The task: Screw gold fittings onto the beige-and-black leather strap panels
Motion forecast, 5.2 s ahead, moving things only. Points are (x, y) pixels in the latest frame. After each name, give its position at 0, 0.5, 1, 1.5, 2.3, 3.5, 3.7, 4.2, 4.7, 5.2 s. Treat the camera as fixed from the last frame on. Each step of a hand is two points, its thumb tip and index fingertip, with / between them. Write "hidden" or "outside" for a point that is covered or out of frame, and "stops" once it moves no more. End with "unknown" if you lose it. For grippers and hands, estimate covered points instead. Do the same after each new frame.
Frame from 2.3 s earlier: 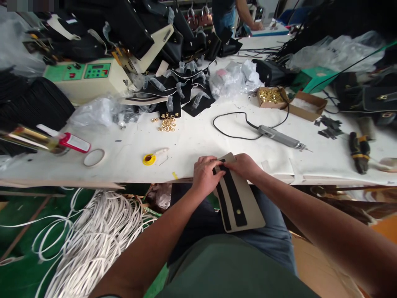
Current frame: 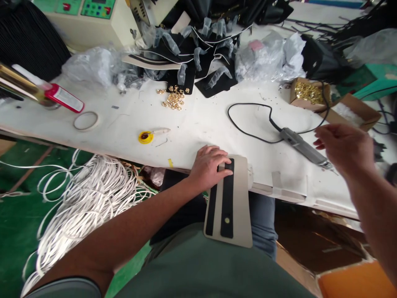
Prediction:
grey corded electric screwdriver: (305, 148) (305, 148) (305, 148) (305, 148) (305, 139) (265, 146) (264, 147) (261, 149) (258, 152) (252, 149)
right hand: (316, 134)/(312, 134) (233, 167)/(232, 170) (231, 167)/(232, 169) (229, 165)/(232, 169) (301, 145)/(301, 146) (235, 150)/(243, 163) (232, 150)/(241, 164) unknown

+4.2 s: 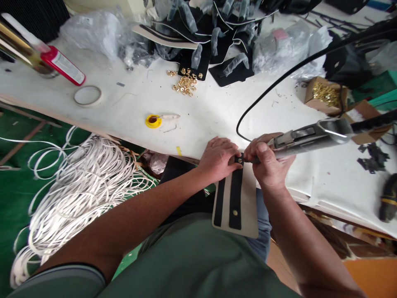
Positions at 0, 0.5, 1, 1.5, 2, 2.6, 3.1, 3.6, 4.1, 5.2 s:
beige-and-black leather strap panel: (236, 198) (235, 198) (236, 197) (234, 195) (234, 197) (238, 193) (238, 195) (238, 185) (249, 194) (248, 207)
grey corded electric screwdriver: (302, 141) (302, 143) (296, 139) (293, 142) (299, 141) (308, 139) (332, 158) stops
left hand: (240, 166)/(240, 158) (240, 166)/(240, 159) (240, 166)/(239, 157) (241, 166)/(240, 158) (240, 166)/(239, 157) (238, 165)/(237, 157) (237, 166)/(231, 164) (228, 166)/(227, 169) (249, 177)/(244, 184) (257, 175)/(241, 185)

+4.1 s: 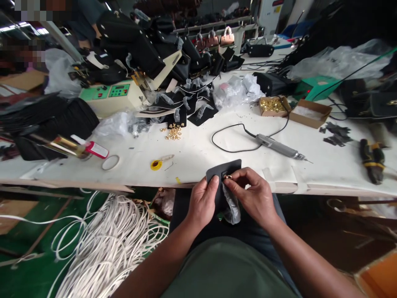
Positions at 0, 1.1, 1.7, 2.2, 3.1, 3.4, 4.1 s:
beige-and-black leather strap panel: (225, 190) (225, 199) (229, 193) (233, 180) (225, 174) stops
left hand: (217, 177)/(222, 186) (222, 174)/(220, 187) (219, 165)/(226, 168) (227, 179)/(231, 188) (228, 178)/(223, 193) (225, 177)/(225, 189) (224, 177)/(224, 189)
right hand: (227, 180)/(231, 182) (232, 183)/(228, 182) (244, 171)/(248, 178) (259, 164)/(261, 161) (235, 198)/(234, 191) (236, 197)/(233, 194) (230, 192)/(235, 196)

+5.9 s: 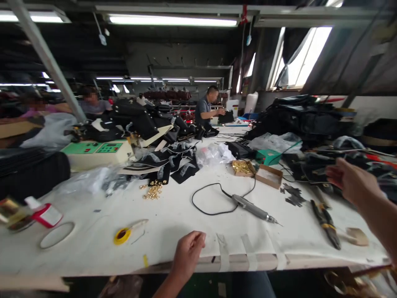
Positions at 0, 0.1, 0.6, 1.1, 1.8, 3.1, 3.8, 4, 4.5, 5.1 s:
thin white-handled glue applicator: (139, 223) (139, 223) (139, 223) (139, 223) (139, 223) (139, 223) (139, 223) (139, 223) (142, 228) (134, 230)
small gold fitting: hidden hidden hidden hidden (153, 202) (120, 253) (123, 252) (122, 251) (125, 254) (125, 253)
left hand: (207, 232)/(207, 241) (206, 232)/(207, 241) (204, 239)/(209, 241) (204, 244)/(210, 242) (149, 235)/(156, 232) (121, 253)/(127, 251) (127, 250)/(129, 254) (125, 250)/(128, 253) (131, 254)/(129, 255) (130, 255)/(129, 255)

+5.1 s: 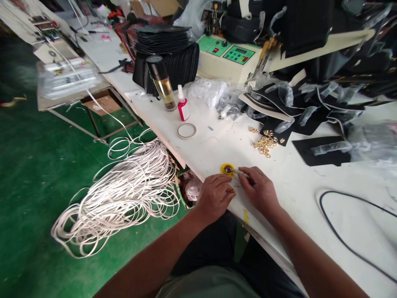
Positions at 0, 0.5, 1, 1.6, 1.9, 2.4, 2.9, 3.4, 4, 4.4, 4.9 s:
thin white-handled glue applicator: (244, 174) (247, 173) (250, 165) (248, 169) (248, 170) (248, 172) (263, 166) (291, 158) (296, 158) (288, 164) (277, 176)
small gold fitting: (233, 190) (234, 188) (226, 175) (227, 174) (227, 175) (228, 176) (241, 188) (255, 190) stops
small gold fitting: hidden hidden hidden hidden hidden hidden hidden hidden (255, 142) (247, 167) (243, 180)
left hand: (234, 193)/(234, 193) (235, 191)/(235, 190) (225, 177)/(224, 175) (226, 176)/(225, 175) (226, 176)/(225, 176) (226, 178)/(227, 177) (238, 189)/(238, 190) (247, 166)/(249, 162) (255, 142)/(256, 144) (252, 165)/(247, 162) (250, 183)/(242, 178)
right hand: (241, 176)/(239, 172) (244, 175)/(243, 171) (251, 162)/(248, 166) (247, 167)/(244, 172) (247, 166)/(245, 172) (244, 171)/(243, 172) (265, 161)/(261, 167) (299, 154)/(290, 160) (304, 152)/(294, 159) (290, 160)/(282, 163) (275, 173)/(271, 174)

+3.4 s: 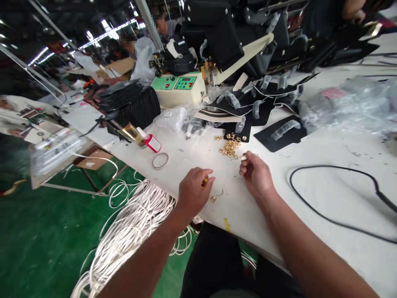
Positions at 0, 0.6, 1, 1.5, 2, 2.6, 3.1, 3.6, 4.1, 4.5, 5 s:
thin white-handled glue applicator: (243, 157) (246, 156) (236, 166) (224, 182) (225, 181) (225, 183) (224, 182) (232, 171) (250, 157) (252, 155) (234, 165)
small gold fitting: hidden (220, 150) (209, 180) (206, 194) (208, 193) (208, 192) (211, 196) (221, 201) (217, 200) stops
small gold fitting: hidden hidden hidden hidden hidden hidden hidden hidden hidden (227, 151) (207, 153)
left hand: (212, 177)/(213, 173) (220, 150)/(222, 152) (209, 177)/(208, 175) (206, 197)/(206, 192) (208, 196)/(208, 191) (208, 195)/(208, 191) (208, 196)/(208, 192) (218, 204)/(220, 201) (218, 179)/(220, 175) (226, 153)/(226, 154) (208, 158)/(209, 153)
right hand: (246, 152)/(245, 159) (249, 149)/(247, 157) (235, 162)/(233, 166) (221, 181)/(222, 181) (221, 179)/(223, 181) (221, 183)/(221, 181) (218, 177)/(227, 189) (230, 166)/(233, 176) (254, 150)/(251, 157) (257, 148)/(253, 154) (232, 164)/(231, 166)

